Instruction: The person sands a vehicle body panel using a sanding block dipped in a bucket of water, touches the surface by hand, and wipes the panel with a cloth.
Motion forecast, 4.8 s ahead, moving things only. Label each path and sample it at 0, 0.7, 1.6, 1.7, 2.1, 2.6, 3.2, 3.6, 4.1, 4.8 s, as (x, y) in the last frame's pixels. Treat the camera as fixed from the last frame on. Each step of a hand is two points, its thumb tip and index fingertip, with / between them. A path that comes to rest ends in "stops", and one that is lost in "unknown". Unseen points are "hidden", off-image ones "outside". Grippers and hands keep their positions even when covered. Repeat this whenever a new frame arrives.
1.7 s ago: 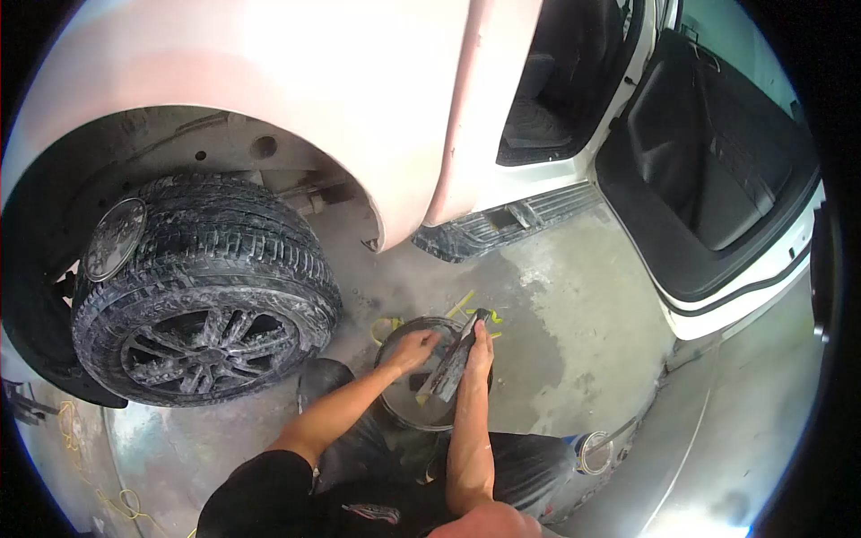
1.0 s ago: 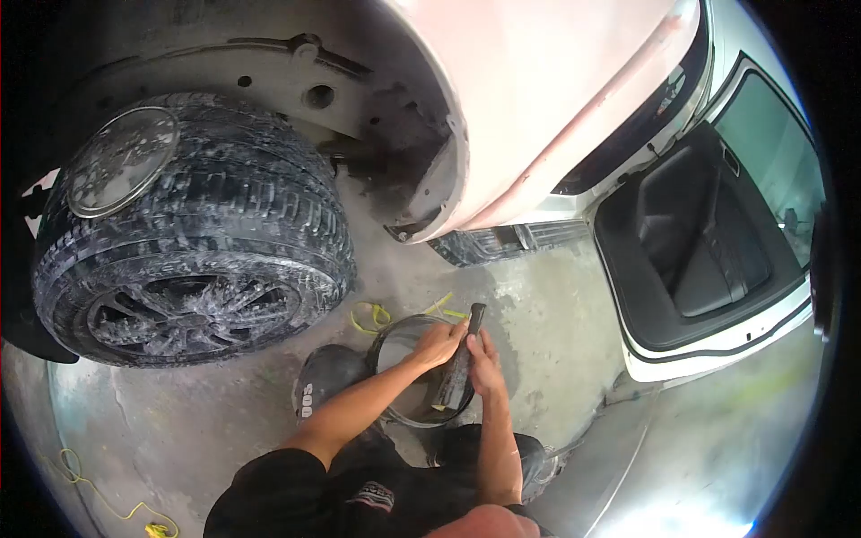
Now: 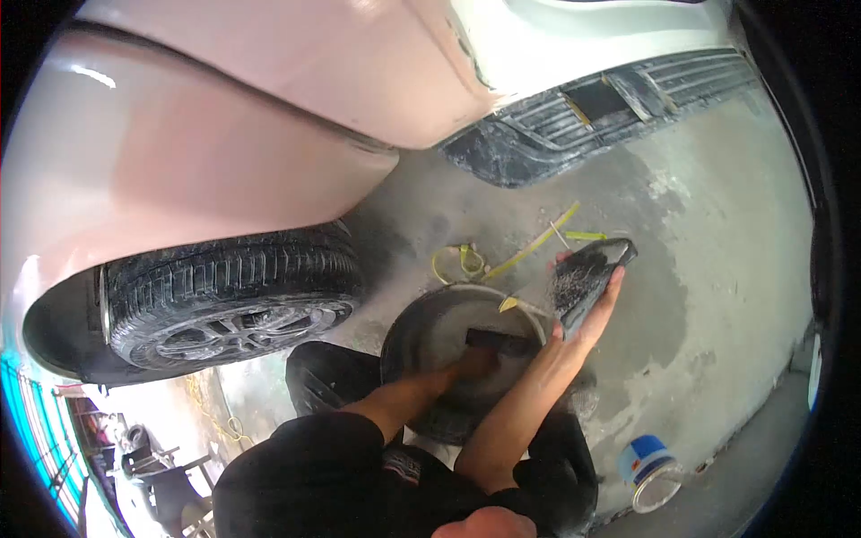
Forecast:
long sanding block wrapped in sandpaper: (587, 281) (605, 224) (631, 235) (630, 240) (562, 276) (348, 198) (342, 205) (342, 199) (339, 207) (247, 213)
left hand: (496, 373)/(490, 370) (490, 334)/(476, 334) (426, 194)/(365, 177) (407, 198)/(338, 179) (347, 193)/(261, 170) (449, 267)/(417, 239) (475, 282)/(459, 275) (476, 279)/(459, 274) (468, 287)/(456, 281) (479, 274)/(465, 271)
right hand: (624, 272)/(595, 250) (646, 206)/(608, 184) (665, 217)/(627, 202) (667, 220)/(629, 204) (605, 255)/(603, 196) (360, 225)/(323, 190) (338, 213)/(330, 177) (342, 217)/(331, 184) (341, 224)/(327, 197) (274, 237)/(220, 221)

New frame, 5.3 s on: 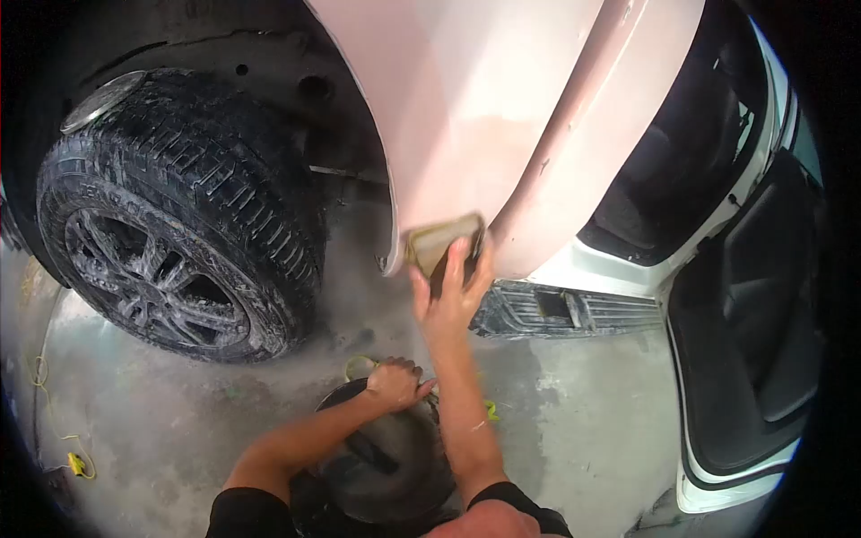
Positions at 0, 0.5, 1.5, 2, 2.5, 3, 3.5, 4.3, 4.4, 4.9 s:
long sanding block wrapped in sandpaper: (445, 250) (452, 232) (436, 217) (432, 244) (463, 261) (433, 298) (461, 322) (424, 320) (421, 323) (412, 336)
left hand: (431, 385)/(412, 379) (430, 386)/(411, 379) (426, 388)/(406, 383) (422, 380)/(409, 377) (413, 349)/(418, 344) (442, 222)/(440, 152) (407, 328)/(408, 287) (412, 324)/(366, 306) (409, 327)/(364, 312) (419, 327)/(369, 306)
right hand: (415, 269)/(456, 235) (409, 253)/(459, 216) (391, 231)/(450, 187) (396, 259)/(449, 226) (433, 268)/(495, 217) (406, 311)/(456, 284) (429, 336)/(479, 305) (508, 322)/(453, 305) (500, 327)/(446, 312) (451, 334)/(447, 336)

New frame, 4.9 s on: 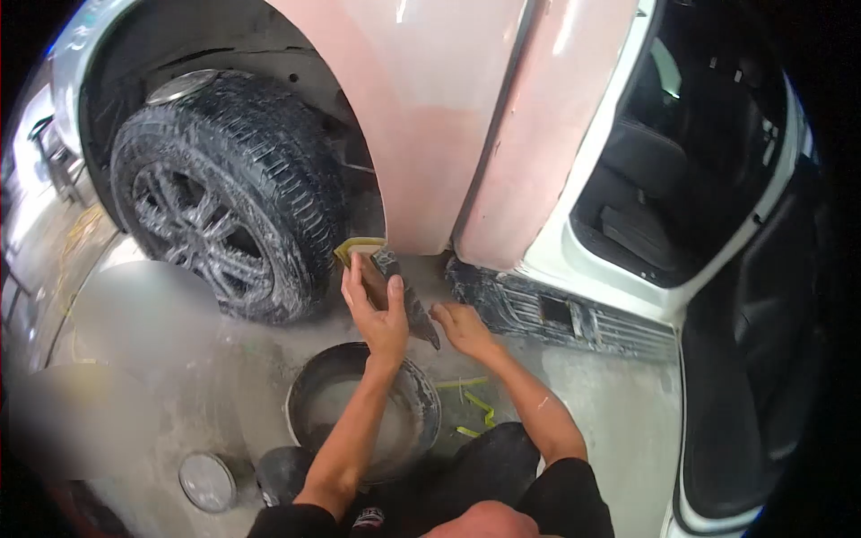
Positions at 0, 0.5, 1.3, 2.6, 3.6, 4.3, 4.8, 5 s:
long sanding block wrapped in sandpaper: (386, 285) (393, 268) (439, 230) (419, 182) (421, 179) (417, 202) (414, 247) (414, 227)
left hand: (392, 278)/(356, 255) (410, 269)/(379, 244) (458, 230)/(435, 216) (434, 194)/(412, 165) (434, 194)/(413, 161) (429, 217)/(412, 189) (430, 254)/(415, 240) (425, 235)/(411, 215)
right hand: (435, 307)/(436, 313) (454, 296)/(452, 292) (480, 342)/(473, 331) (464, 350)/(457, 340) (470, 353)/(462, 342) (467, 353)/(460, 342) (468, 352)/(462, 342) (474, 350)/(468, 339)

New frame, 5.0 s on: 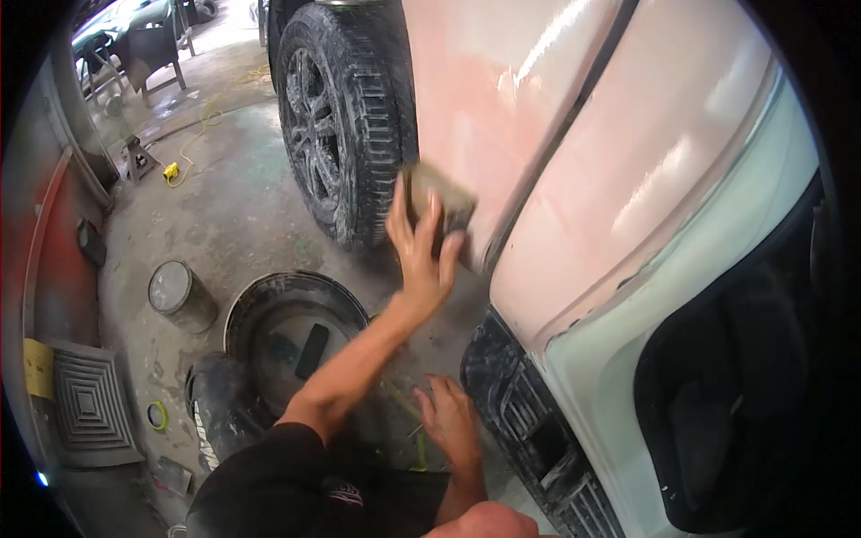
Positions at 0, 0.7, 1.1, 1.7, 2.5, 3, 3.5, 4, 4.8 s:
long sanding block wrapped in sandpaper: (437, 210) (447, 167) (443, 146) (443, 136) (442, 128) (459, 182) (469, 201) (456, 185) (445, 158)
left hand: (453, 232)/(434, 190) (459, 200)/(444, 145) (458, 186)/(439, 127) (461, 169)/(441, 110) (462, 158)/(438, 98) (472, 212)/(461, 157) (488, 226)/(475, 174) (471, 214)/(453, 159) (471, 187)/(442, 129)

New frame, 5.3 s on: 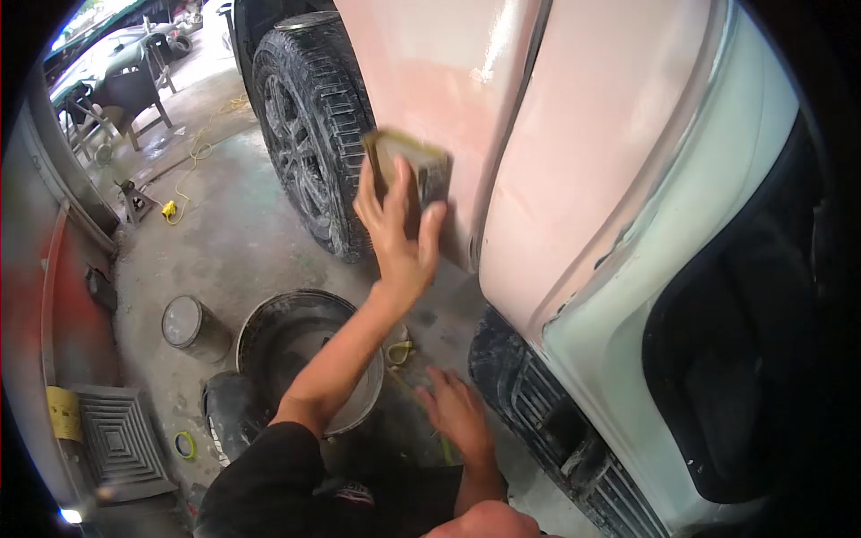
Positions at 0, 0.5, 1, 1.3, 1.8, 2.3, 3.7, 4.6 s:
long sanding block wrapped in sandpaper: (408, 179) (427, 218) (434, 163) (410, 161) (411, 191) (403, 163) (297, 243) (270, 297)
left hand: (436, 205)/(398, 159) (447, 241)/(423, 203) (465, 193)/(432, 139) (442, 188)/(403, 137) (436, 204)/(398, 157) (432, 188)/(394, 139) (292, 205)/(267, 181) (244, 250)/(269, 247)
right hand: (421, 392)/(432, 375) (419, 388)/(429, 372) (413, 392)/(425, 378) (417, 393)/(429, 383) (418, 391)/(430, 376) (417, 397)/(429, 382) (373, 376)/(383, 372) (287, 368)/(292, 376)

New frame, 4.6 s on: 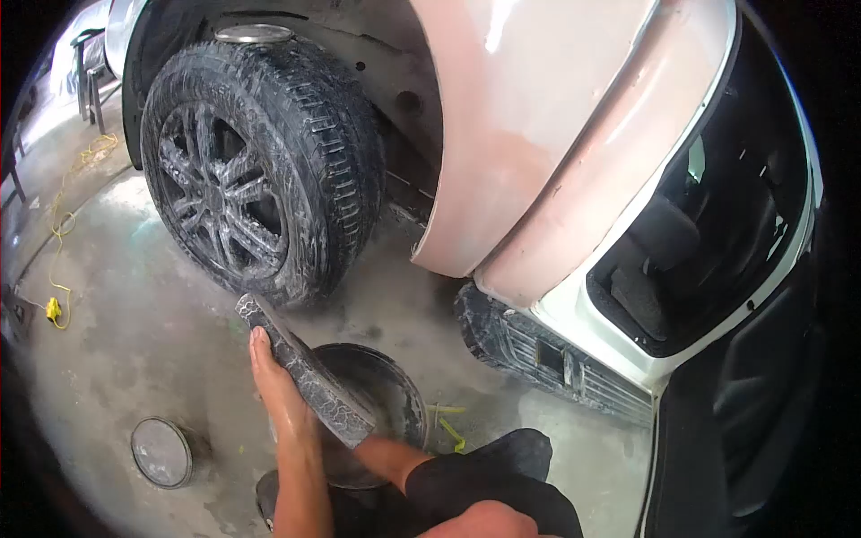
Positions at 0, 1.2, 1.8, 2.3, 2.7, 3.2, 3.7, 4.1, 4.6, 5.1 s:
long sanding block wrapped in sandpaper: (307, 371) (317, 375) (317, 378) (319, 377) (325, 375) (322, 380) (325, 379) (330, 377) (332, 373) (336, 387)
left hand: (256, 333)/(266, 319) (263, 332)/(266, 319) (268, 333)/(271, 319) (283, 332)/(289, 320) (288, 332)/(290, 319) (283, 330)/(283, 314) (286, 329)/(287, 314) (292, 329)/(294, 317) (301, 327)/(299, 315) (315, 337)/(312, 328)
right hand: (311, 438)/(317, 443) (431, 287)/(441, 249) (429, 289)/(433, 254) (422, 299)/(445, 258) (439, 208)/(492, 167) (439, 226)/(499, 197) (454, 195)/(521, 166) (442, 223)/(506, 197) (443, 215)/(508, 191) (525, 354)/(536, 334)

